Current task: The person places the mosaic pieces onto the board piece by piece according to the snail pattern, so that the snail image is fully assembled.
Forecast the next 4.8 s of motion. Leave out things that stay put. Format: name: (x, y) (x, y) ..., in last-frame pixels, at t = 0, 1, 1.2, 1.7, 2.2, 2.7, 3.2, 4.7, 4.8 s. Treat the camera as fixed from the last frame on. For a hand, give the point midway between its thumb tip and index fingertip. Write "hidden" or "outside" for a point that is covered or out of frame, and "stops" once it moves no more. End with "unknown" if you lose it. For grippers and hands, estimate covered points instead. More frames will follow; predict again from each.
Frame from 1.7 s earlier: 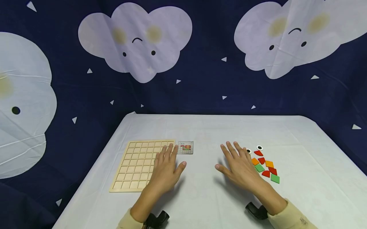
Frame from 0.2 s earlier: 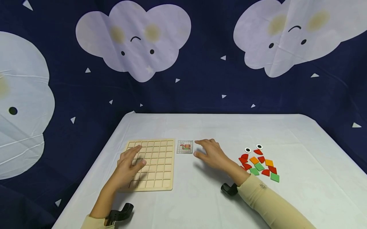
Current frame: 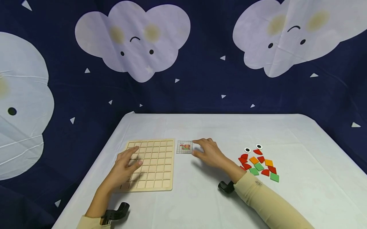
wooden grid board: (144, 163) (144, 163) (144, 163) (144, 163) (145, 165) (150, 165) (166, 166) (204, 167) (205, 167)
snail pattern card: (185, 147) (184, 147) (184, 147) (184, 147) (185, 147) (189, 148) (204, 148) (235, 147) (236, 146)
left hand: (141, 154) (123, 161) (122, 161) (121, 164) (121, 165) (126, 166) (141, 168) (178, 166) (179, 166)
right hand: (193, 147) (188, 145) (188, 145) (188, 147) (189, 148) (193, 150) (208, 149) (240, 147) (241, 147)

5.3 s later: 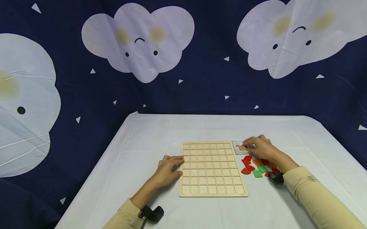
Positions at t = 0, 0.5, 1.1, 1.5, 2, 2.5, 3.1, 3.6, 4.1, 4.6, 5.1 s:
red quarter-circle tile: (264, 161) (264, 161) (264, 161) (264, 161) (264, 161) (264, 161) (264, 161) (264, 161) (263, 159) (263, 158) (248, 153)
right hand: (247, 149) (247, 148) (247, 148) (247, 148) (252, 145) (263, 150) (270, 163) (266, 162) (265, 160) (263, 159) (247, 155)

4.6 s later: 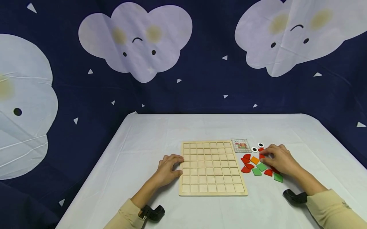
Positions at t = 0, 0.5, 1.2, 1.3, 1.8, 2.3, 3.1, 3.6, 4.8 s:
red quarter-circle tile: (262, 156) (247, 152) (223, 154) stops
right hand: (262, 157) (246, 153) (223, 156) (222, 156) (222, 157) (222, 158) (246, 148) (265, 151) (257, 151)

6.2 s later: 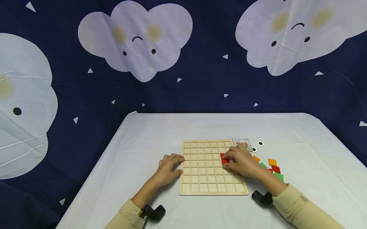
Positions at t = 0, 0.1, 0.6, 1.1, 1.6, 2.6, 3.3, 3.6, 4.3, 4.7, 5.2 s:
orange square tile: (256, 159) (256, 159) (256, 159) (256, 159) (255, 159) (253, 159) (247, 153) (232, 150) (216, 152) (215, 155) (215, 156)
right hand: (224, 163) (224, 164) (224, 164) (224, 164) (245, 154) (254, 160) (247, 153) (231, 151) (215, 153) (214, 156) (215, 157)

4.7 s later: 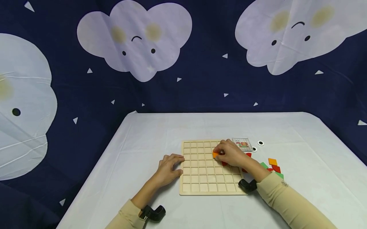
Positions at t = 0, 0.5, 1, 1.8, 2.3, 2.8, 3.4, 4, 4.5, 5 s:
orange square tile: (272, 162) (272, 162) (272, 162) (272, 162) (272, 162) (272, 162) (265, 158) (230, 158) (218, 161) (217, 162)
right hand: (215, 156) (215, 157) (216, 155) (260, 156) (268, 162) (272, 163) (265, 160) (232, 159) (218, 163) (217, 164)

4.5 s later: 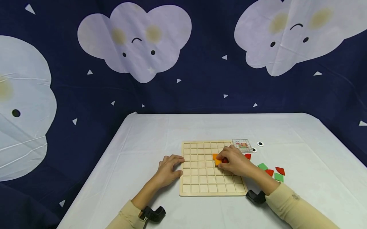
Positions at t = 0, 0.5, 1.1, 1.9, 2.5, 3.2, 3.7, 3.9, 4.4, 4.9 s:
red quarter-circle tile: (248, 156) (248, 156) (248, 156) (248, 156) (248, 156) (248, 155) (233, 152) (222, 152) (209, 153) (209, 156)
right hand: (218, 164) (217, 165) (217, 165) (250, 156) (251, 157) (250, 156) (235, 153) (224, 153) (210, 155) (210, 158)

